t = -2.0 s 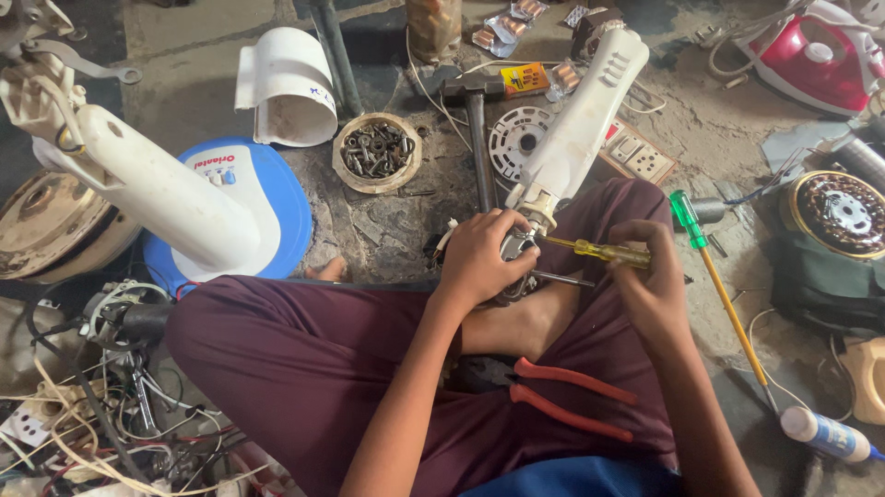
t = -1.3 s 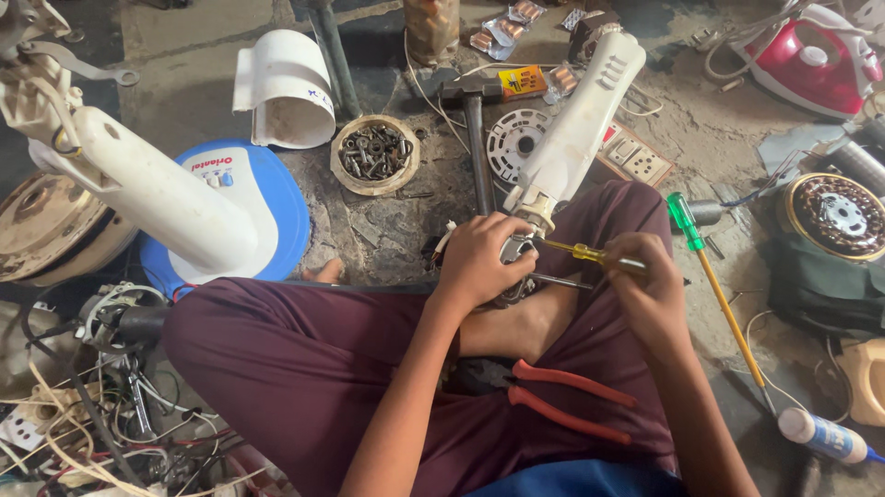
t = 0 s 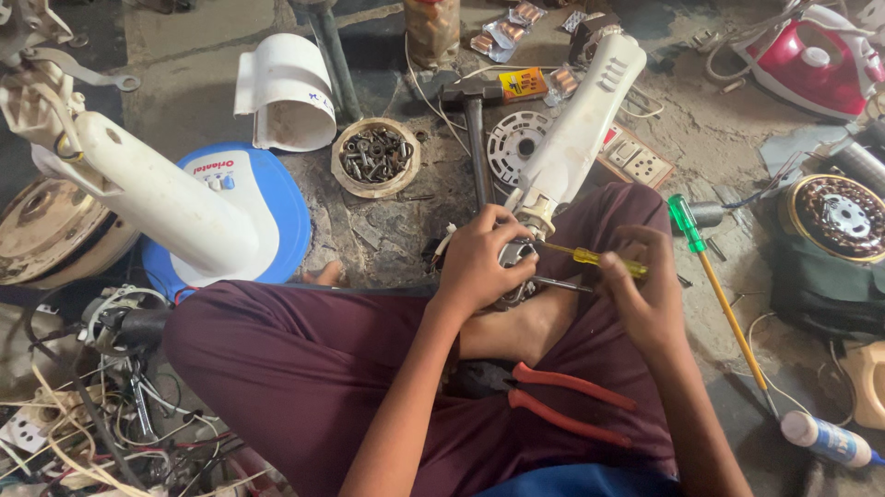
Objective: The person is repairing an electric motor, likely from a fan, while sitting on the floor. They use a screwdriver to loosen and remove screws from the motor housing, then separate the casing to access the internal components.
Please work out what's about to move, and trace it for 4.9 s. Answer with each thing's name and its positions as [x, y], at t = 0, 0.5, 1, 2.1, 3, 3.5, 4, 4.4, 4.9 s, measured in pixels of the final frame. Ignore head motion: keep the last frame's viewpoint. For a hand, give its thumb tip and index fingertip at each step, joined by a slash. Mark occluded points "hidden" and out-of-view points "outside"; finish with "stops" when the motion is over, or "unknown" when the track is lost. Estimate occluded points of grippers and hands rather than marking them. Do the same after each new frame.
fan motor with white plastic arm: [516, 257] [513, 258] [514, 257] [515, 257] [516, 258] [517, 255] [494, 255] stops
small yellow-handled screwdriver: [592, 258] [588, 258] [596, 252] [579, 317] [579, 317] [579, 317] [578, 312] [571, 301] [557, 304]
left hand: [532, 261]/[526, 240] [531, 259]/[523, 237] [532, 261]/[519, 239] [542, 274]/[515, 219] [536, 273]/[521, 231] [538, 268]/[508, 224] [497, 269]/[471, 230] [476, 256]/[429, 223] [484, 253]/[415, 236]
right hand: [612, 258]/[617, 237] [617, 257]/[607, 245] [607, 255]/[621, 229] [535, 238]/[538, 230] [543, 249]/[548, 245] [699, 319]/[704, 324] [598, 308]/[604, 287] [569, 313]/[567, 288] [552, 313]/[546, 291]

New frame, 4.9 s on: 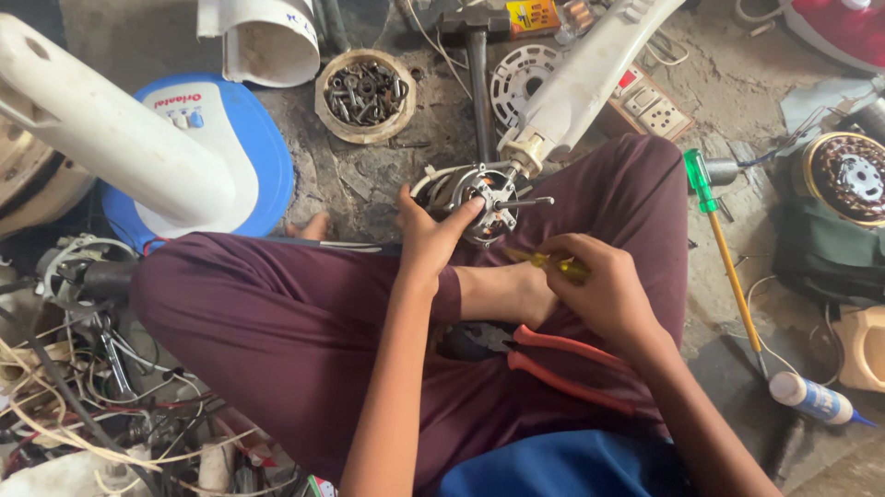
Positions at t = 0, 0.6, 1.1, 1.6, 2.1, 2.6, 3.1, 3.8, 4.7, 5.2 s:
fan motor with white plastic arm: [483, 203] [479, 199] [478, 198] [481, 199] [489, 204] [507, 220] [506, 206] [489, 197] [490, 192] [492, 190]
small yellow-handled screwdriver: [556, 262] [545, 264] [532, 257] [532, 260] [545, 266] [577, 279] [567, 273] [574, 240] [542, 245] [549, 236]
left hand: [479, 204]/[404, 182] [466, 193]/[422, 181] [474, 194]/[424, 180] [475, 197]/[426, 182] [483, 200]/[432, 182] [509, 223]/[455, 205] [519, 217]/[434, 182] [481, 192]/[442, 184] [465, 180]/[443, 180] [469, 179]/[442, 179]
right hand: [550, 271]/[545, 248] [539, 270]/[534, 248] [529, 257]/[538, 281] [532, 260]/[543, 279] [538, 269]/[534, 249] [592, 286]/[602, 260] [574, 285]/[585, 268] [576, 243]/[601, 219] [550, 254]/[549, 228] [553, 241]/[567, 219]

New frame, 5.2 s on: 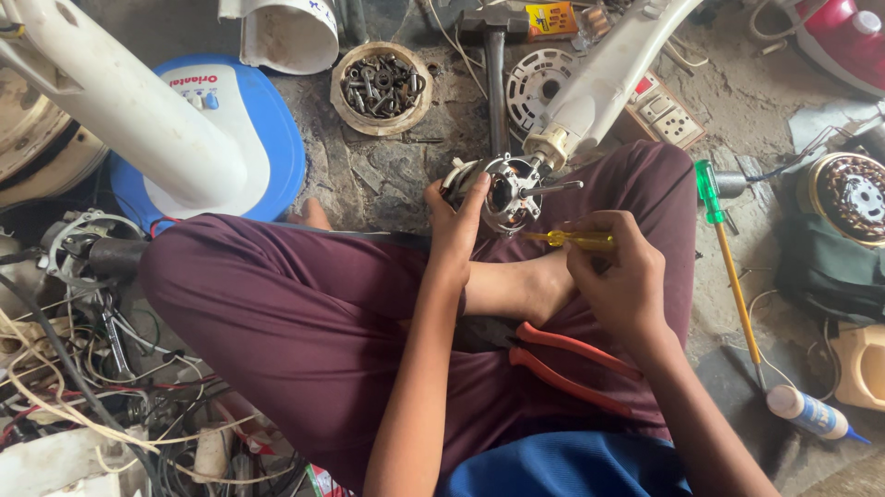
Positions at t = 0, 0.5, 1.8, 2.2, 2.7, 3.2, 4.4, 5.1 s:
small yellow-handled screwdriver: [567, 239] [555, 241] [548, 233] [548, 235] [549, 230] [553, 233] [557, 231] [561, 232]
left hand: [482, 179]/[452, 179] [480, 179]/[453, 178] [484, 172]/[449, 175] [486, 170]/[450, 171] [486, 167]/[446, 172] [488, 166]/[444, 172] [497, 164]/[444, 172] [497, 159]/[445, 170]
right hand: [569, 245]/[585, 222] [566, 247]/[570, 230] [546, 249]/[554, 206] [555, 246]/[563, 214] [573, 248]/[556, 219] [561, 247]/[557, 213] [552, 238]/[565, 220] [554, 243]/[547, 214]

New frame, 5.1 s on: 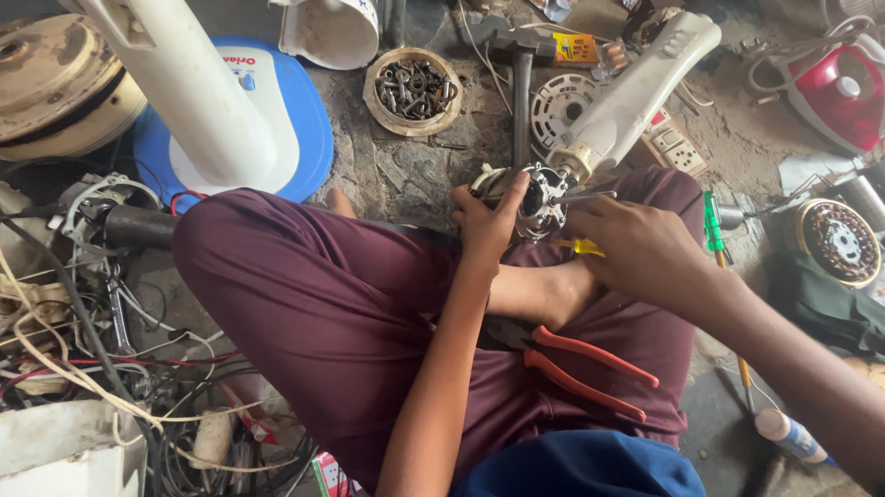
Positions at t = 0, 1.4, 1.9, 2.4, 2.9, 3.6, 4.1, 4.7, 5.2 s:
small yellow-handled screwdriver: [586, 247] hidden [574, 235] [584, 261] [592, 244] [590, 252] [597, 248] [586, 240] [589, 248]
right hand: [579, 257]/[573, 230] [573, 247]/[581, 230] [572, 198]/[575, 199] [594, 280]/[599, 256] [605, 255]/[614, 221] [602, 259]/[609, 221] [596, 258]/[627, 195] [592, 251]/[613, 223] [596, 267]/[600, 222]

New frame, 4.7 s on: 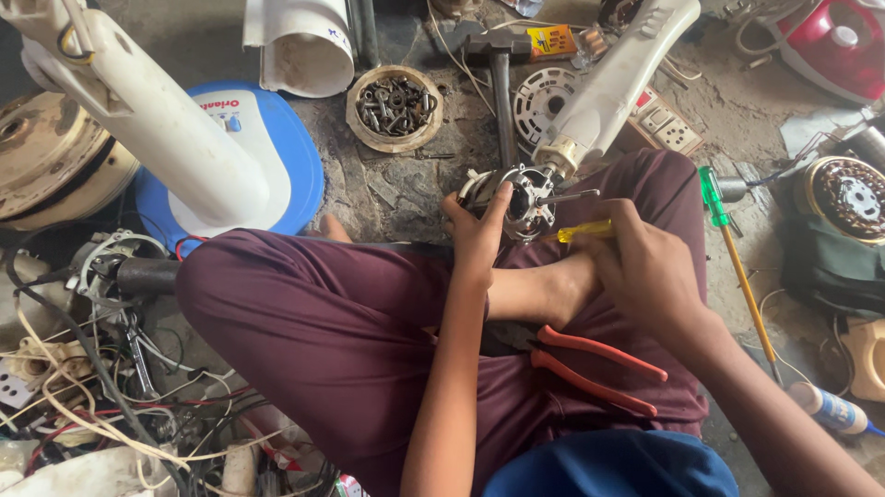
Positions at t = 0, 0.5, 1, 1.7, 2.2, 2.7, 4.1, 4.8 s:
small yellow-handled screwdriver: [578, 232] [577, 242] [527, 300] hidden hidden hidden hidden hidden
right hand: [585, 242]/[603, 211] [587, 259]/[584, 215] [569, 284]/[576, 234] [535, 250]/[542, 245] [535, 249]/[545, 243] [537, 247]/[545, 235] stops

